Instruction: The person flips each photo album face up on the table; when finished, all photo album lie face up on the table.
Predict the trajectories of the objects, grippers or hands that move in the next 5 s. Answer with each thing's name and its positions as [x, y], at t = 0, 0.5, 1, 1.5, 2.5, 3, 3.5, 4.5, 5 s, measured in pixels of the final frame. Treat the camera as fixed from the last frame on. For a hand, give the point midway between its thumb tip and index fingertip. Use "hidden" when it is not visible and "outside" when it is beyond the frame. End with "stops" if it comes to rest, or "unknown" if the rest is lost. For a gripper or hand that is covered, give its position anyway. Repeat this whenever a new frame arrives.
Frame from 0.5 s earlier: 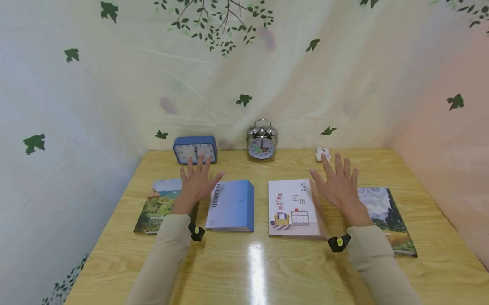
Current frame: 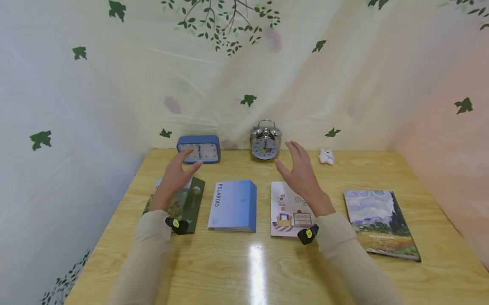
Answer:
green photo album with seaside painting cover: [176, 205] [176, 205] [176, 205] [171, 204] [173, 199] [179, 191] [169, 191] [162, 199] [164, 203]
left hand: [198, 156] [165, 170] [151, 191] [156, 199] [168, 197] [175, 188] [163, 182] [149, 191] [149, 195]
right hand: [282, 152] [223, 170] [186, 198] [182, 207] [183, 199] [192, 185] [178, 185] [173, 205] [175, 210]

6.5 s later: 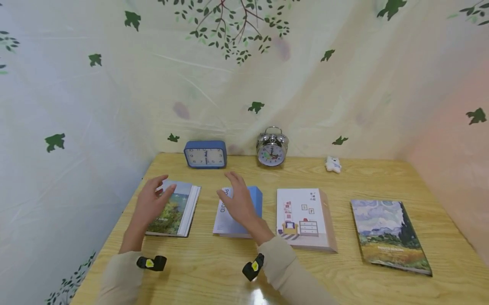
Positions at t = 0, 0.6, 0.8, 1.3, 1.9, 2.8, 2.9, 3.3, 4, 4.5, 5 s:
blue Polaroid photo album: [238, 212] [238, 212] [238, 212] [239, 212] [241, 211] [248, 205] [249, 205] [247, 205] [237, 204] [230, 205] [224, 206]
left hand: [173, 180] [211, 195] [218, 201] [224, 205] [229, 206] [244, 200] [245, 199] [241, 192] [232, 189] [228, 190] [219, 192]
right hand: [223, 180] [254, 193] [254, 198] [254, 202] [254, 200] [262, 192] [262, 190] [255, 188] [244, 189] [235, 191] [232, 202]

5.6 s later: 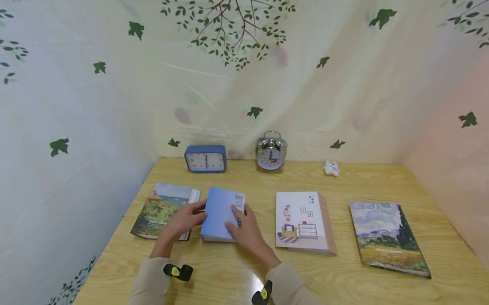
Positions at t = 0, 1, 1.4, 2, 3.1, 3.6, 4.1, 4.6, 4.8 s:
left hand: [209, 205] [206, 190] [218, 188] [247, 189] [280, 212] [281, 219] [284, 218] [293, 220] [298, 219]
right hand: [230, 213] [236, 199] [252, 190] [287, 190] [323, 212] [323, 217] [325, 217] [326, 212] [326, 208]

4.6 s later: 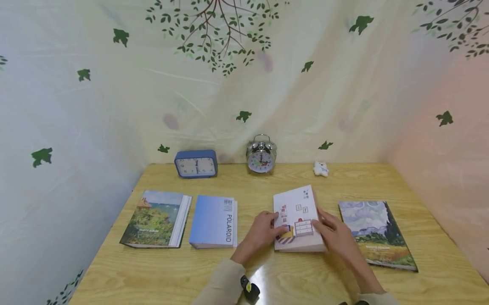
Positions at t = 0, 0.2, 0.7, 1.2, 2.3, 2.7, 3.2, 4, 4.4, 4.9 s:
white and pink photo album with room illustration: [299, 219] [301, 216] [302, 214] [306, 212] [283, 213] [276, 214] [284, 219] stops
left hand: [285, 222] [289, 220] [296, 213] [298, 209] [277, 199] [269, 201] [270, 211] [263, 214] [260, 206] [278, 206]
right hand: [316, 212] [315, 208] [317, 205] [316, 202] [291, 203] [285, 213] [293, 216] [288, 220] [300, 216] [330, 215]

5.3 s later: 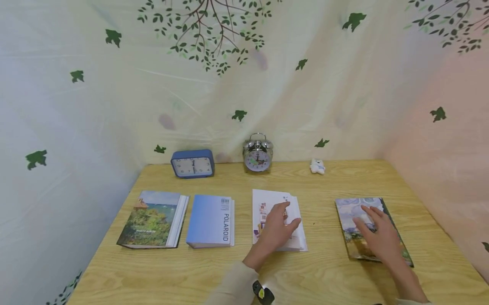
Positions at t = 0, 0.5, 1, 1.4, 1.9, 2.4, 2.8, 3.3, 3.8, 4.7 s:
green photo album with wheat field and cypress cover: [371, 230] [371, 230] [371, 230] [371, 230] [373, 230] [374, 226] [373, 223] [373, 219] [376, 218] [362, 217]
left hand: [296, 210] [324, 222] [343, 234] [353, 243] [350, 245] [355, 240] [361, 233] [364, 231] [370, 226] [355, 208]
right hand: [358, 211] [389, 217] [393, 223] [392, 225] [397, 223] [399, 220] [399, 222] [398, 217] [395, 212] [374, 209]

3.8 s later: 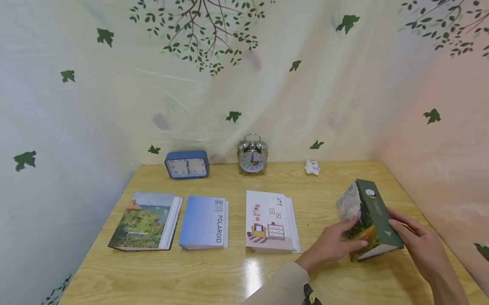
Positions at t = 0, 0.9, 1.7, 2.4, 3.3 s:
green photo album with wheat field and cypress cover: [368, 219] [354, 218] [336, 220] [340, 224] [341, 226]
left hand: [363, 227] [348, 210] [334, 214] [330, 219] [328, 223]
right hand: [388, 214] [367, 211] [347, 217] [349, 222] [348, 224]

